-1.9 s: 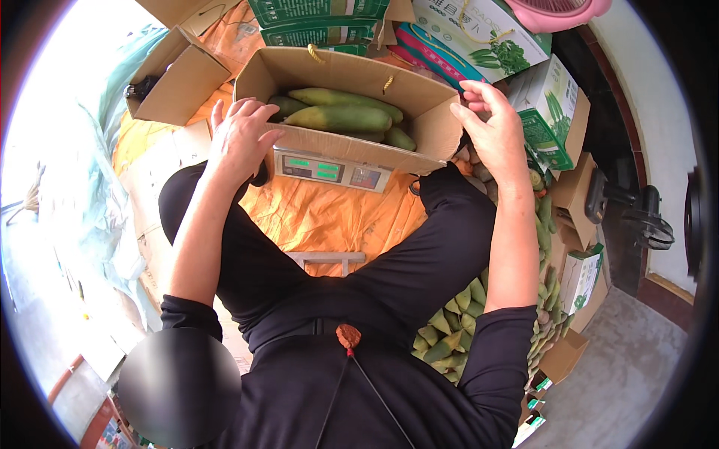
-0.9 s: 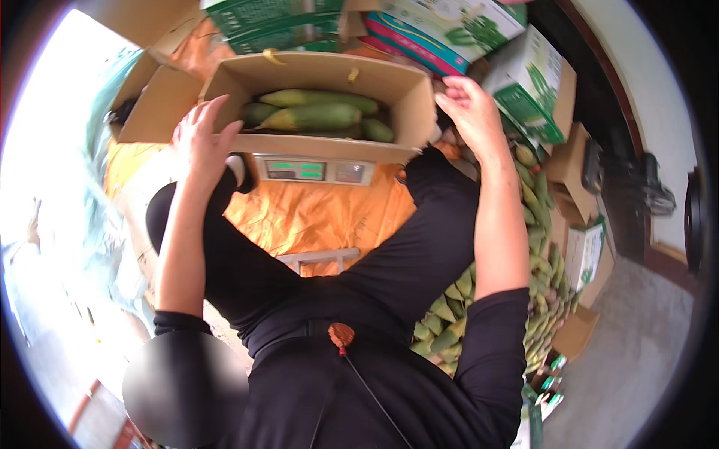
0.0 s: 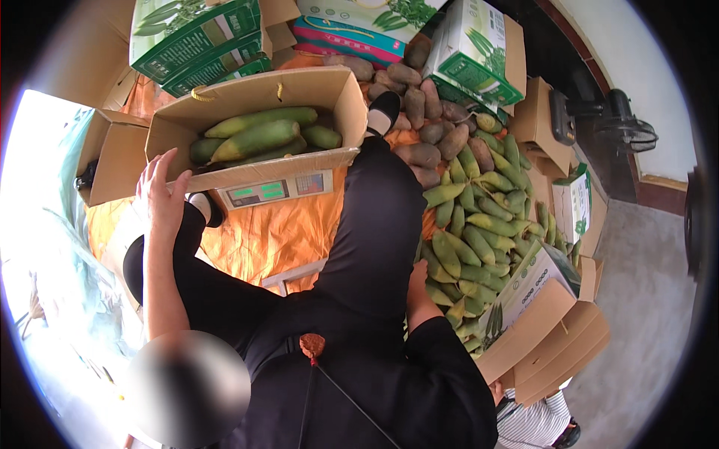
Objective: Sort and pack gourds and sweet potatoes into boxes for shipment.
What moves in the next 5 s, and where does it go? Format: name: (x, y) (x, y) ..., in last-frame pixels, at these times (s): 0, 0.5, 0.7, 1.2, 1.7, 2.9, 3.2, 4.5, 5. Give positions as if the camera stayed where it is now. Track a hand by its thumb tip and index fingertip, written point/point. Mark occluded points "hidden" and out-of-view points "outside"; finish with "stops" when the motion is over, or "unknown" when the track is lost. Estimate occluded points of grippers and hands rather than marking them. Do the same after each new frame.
open cardboard produce box with yellow rope handles: (256, 128) (256, 128) (256, 128) (256, 128) (251, 131) (137, 158) (94, 241) (183, 376) hidden
green gourd with a thin root: hidden (432, 193) (423, 113) (235, 123) (235, 123) (139, 148) (97, 224) hidden hidden
left hand: (179, 173)/(170, 150) (186, 174)/(175, 150) (187, 175)/(174, 152) (186, 173)/(171, 150) (173, 170)/(154, 145) (94, 213)/(97, 220) (91, 308)/(93, 309) (133, 347)/(127, 346) (154, 193)/(149, 174)
right hand: (407, 268)/(424, 267) (415, 216)/(428, 206) (422, 153)/(441, 124) (358, 85)/(372, 60) (347, 102)/(370, 92) (233, 89)/(253, 89) (130, 167)/(143, 159) (150, 194)/(158, 190) (367, 66)/(373, 69)

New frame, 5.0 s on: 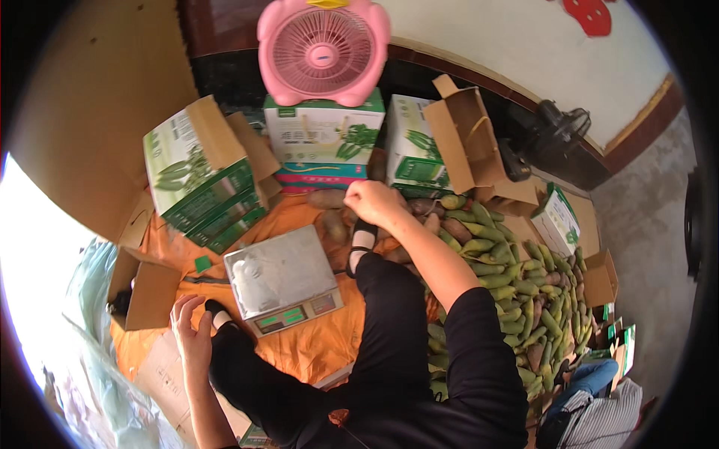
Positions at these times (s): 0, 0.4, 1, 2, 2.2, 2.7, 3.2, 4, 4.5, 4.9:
open cardboard produce box with raised flap: (465, 137) (469, 135) (468, 140) (428, 159) (316, 200) (266, 267) (274, 266) stops
green gourd with a long root: hidden (432, 281) (432, 281) (432, 281) (432, 281) (432, 281) (432, 281) (432, 281) (436, 282) (432, 265)
left hand: (206, 316)/(200, 301) (235, 301)/(232, 288) (243, 300)/(241, 288) (339, 309)/(343, 260) (305, 304)/(306, 250) (243, 324)/(240, 322) (251, 316)/(250, 307) (246, 319)/(245, 313) (245, 322)/(245, 319) (247, 317)/(248, 314)
right hand: (347, 200)/(352, 199) (483, 177)/(489, 169) (498, 168)/(500, 158) (541, 124)/(523, 109) (457, 118)/(423, 117) (326, 170)/(311, 169) (426, 257)/(423, 251) (421, 305)/(428, 302) (429, 285)/(433, 289) (419, 280)/(432, 270)

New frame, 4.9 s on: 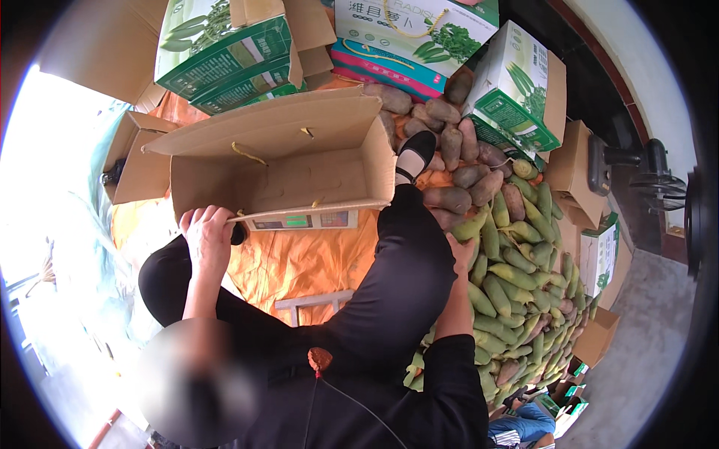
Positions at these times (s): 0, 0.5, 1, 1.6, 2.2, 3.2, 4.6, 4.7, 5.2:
green gourd with a long root: (470, 226) (500, 153) (277, 153) (316, 188) stops
short green gourd: hidden hidden hidden hidden hidden hidden (458, 219) (472, 201) (275, 195)
left hand: (228, 222)/(230, 218) (232, 213)/(234, 212) (234, 215)/(233, 213) (227, 217)/(229, 213) (226, 215)/(226, 210) (229, 216)/(227, 211) (226, 219)/(228, 215) (224, 221)/(225, 215) (223, 211)/(222, 205)
right hand: (448, 234)/(466, 229) (469, 194)/(498, 144) (304, 172)/(296, 152) (434, 160)/(443, 133) (451, 289)/(458, 284) (443, 270)/(445, 265) (462, 226)/(479, 221) (480, 219)/(503, 208) (396, 170)/(426, 140)

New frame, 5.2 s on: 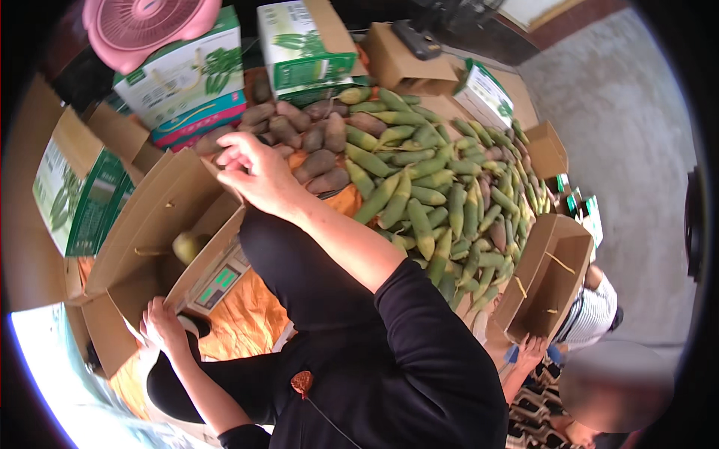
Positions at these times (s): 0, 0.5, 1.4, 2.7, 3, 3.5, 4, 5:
white and green printed produce box: (545, 281) (545, 281) (545, 281) (545, 281) (545, 281) (545, 281) (393, 106) (320, 146)
right hand: (222, 177)/(224, 143) (355, 165)/(374, 149) (334, 241)/(334, 233) (391, 245)/(392, 241) (389, 216)/(387, 213) (328, 134)/(328, 134) (370, 133)/(369, 129) (374, 165)/(378, 161)

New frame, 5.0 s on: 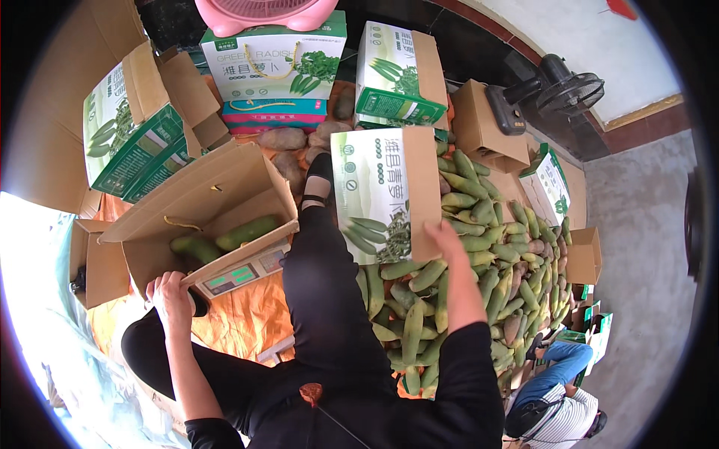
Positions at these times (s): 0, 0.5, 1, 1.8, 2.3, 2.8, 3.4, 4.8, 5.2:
white and green printed produce box: (385, 195) (399, 196) (438, 33) (390, 61) (347, 91) stops
green gourd with a curved root: (385, 332) (385, 332) (385, 332) (385, 332) (415, 314) (414, 235) (207, 221) (252, 216) (252, 216)
right hand: (425, 225)/(429, 220) (445, 258)/(447, 249) (498, 95)/(509, 92) (407, 290)/(413, 285) (407, 329)/(425, 320) (415, 254)/(433, 223) (227, 238)/(219, 205) (425, 269)/(428, 278) (428, 271)/(423, 279)

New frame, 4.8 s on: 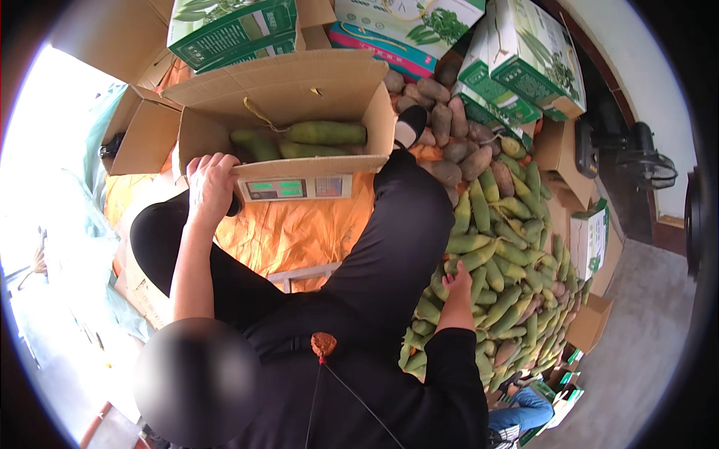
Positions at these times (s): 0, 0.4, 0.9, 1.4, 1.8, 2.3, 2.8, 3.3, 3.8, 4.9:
long tapered green gourd: (476, 258) (472, 253) (480, 138) (306, 110) (296, 139) stops
thick green gourd with a pale tip: (476, 286) (476, 286) (476, 286) (476, 286) (476, 286) (474, 289) (465, 284) (486, 160) (270, 113) (263, 154)
right hand: (461, 257)/(458, 267) (464, 260)/(455, 265) (479, 194)/(490, 165) (357, 112)/(366, 80) (472, 235)/(483, 229) (456, 302)/(477, 306) (463, 287)/(463, 291) (484, 201)/(494, 174) (307, 136)/(318, 89) (446, 248)/(443, 253)

